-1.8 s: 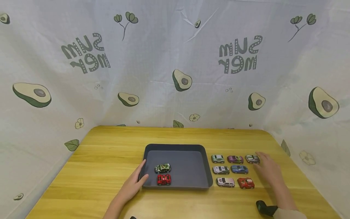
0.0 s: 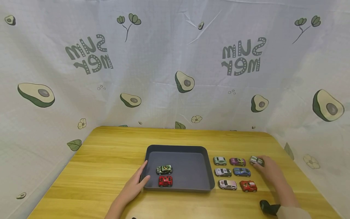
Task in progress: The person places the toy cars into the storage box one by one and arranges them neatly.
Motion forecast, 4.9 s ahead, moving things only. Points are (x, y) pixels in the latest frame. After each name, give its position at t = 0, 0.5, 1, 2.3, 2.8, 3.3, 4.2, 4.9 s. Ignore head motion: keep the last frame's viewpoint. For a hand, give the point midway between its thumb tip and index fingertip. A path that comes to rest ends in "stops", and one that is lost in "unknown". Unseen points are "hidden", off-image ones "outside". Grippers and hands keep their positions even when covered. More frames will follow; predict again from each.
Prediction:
white toy car with green stripes: (256, 161) (256, 160) (250, 161) (229, 159) (217, 157) (204, 155) (188, 156) (177, 156)
right hand: (263, 162) (262, 161) (256, 162) (235, 160) (222, 157) (210, 156) (194, 158) (182, 157)

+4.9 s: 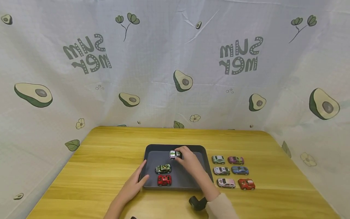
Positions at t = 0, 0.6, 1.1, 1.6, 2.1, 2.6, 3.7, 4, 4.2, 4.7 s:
white toy car with green stripes: (176, 155) (166, 156) (164, 157) stops
right hand: (181, 156) (171, 157) (169, 158) (167, 159) (167, 159) (168, 157) (180, 158) (185, 159) (188, 160) (195, 163)

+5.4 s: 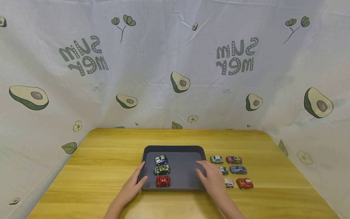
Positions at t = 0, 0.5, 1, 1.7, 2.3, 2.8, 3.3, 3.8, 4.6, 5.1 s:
red toy car with white roof graphic: (245, 183) (245, 183) (245, 183) (245, 183) (245, 183) (246, 183) (247, 183) (248, 182) (244, 179) (236, 176)
right hand: (203, 168) (213, 169) (227, 172) (251, 177) (253, 182) (253, 183) (255, 185) (256, 184) (251, 181) (242, 178)

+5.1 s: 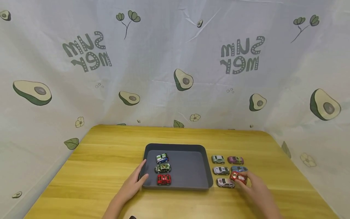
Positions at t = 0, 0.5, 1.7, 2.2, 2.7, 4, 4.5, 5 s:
red toy car with white roof graphic: (238, 177) (226, 174) (192, 170) (183, 176) (180, 179) stops
right hand: (244, 179) (231, 174) (196, 172) (187, 178) (184, 181) (208, 165) (214, 164) (217, 164)

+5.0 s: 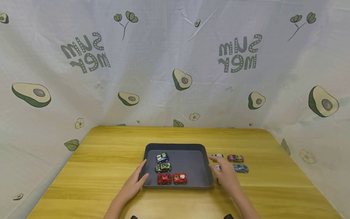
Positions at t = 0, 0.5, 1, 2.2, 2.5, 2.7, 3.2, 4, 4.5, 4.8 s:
blue toy car: (241, 168) (241, 168) (241, 168) (240, 168) (240, 166) (238, 165) (234, 162) (217, 158) (204, 158) (197, 160)
right hand: (216, 163) (228, 161) (241, 161) (249, 169) (248, 167) (246, 166) (241, 163) (225, 159) (211, 159) (204, 161)

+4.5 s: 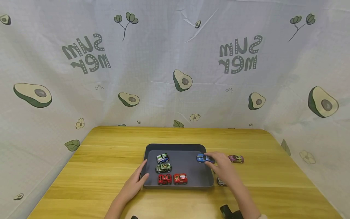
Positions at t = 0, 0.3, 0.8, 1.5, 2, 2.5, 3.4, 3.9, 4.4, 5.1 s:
blue toy car: (205, 158) (198, 160) (189, 161) (182, 166) stops
right hand: (212, 160) (204, 162) (195, 163) (188, 167) (186, 168) (190, 165) (213, 160) (229, 159) (240, 159) (243, 160)

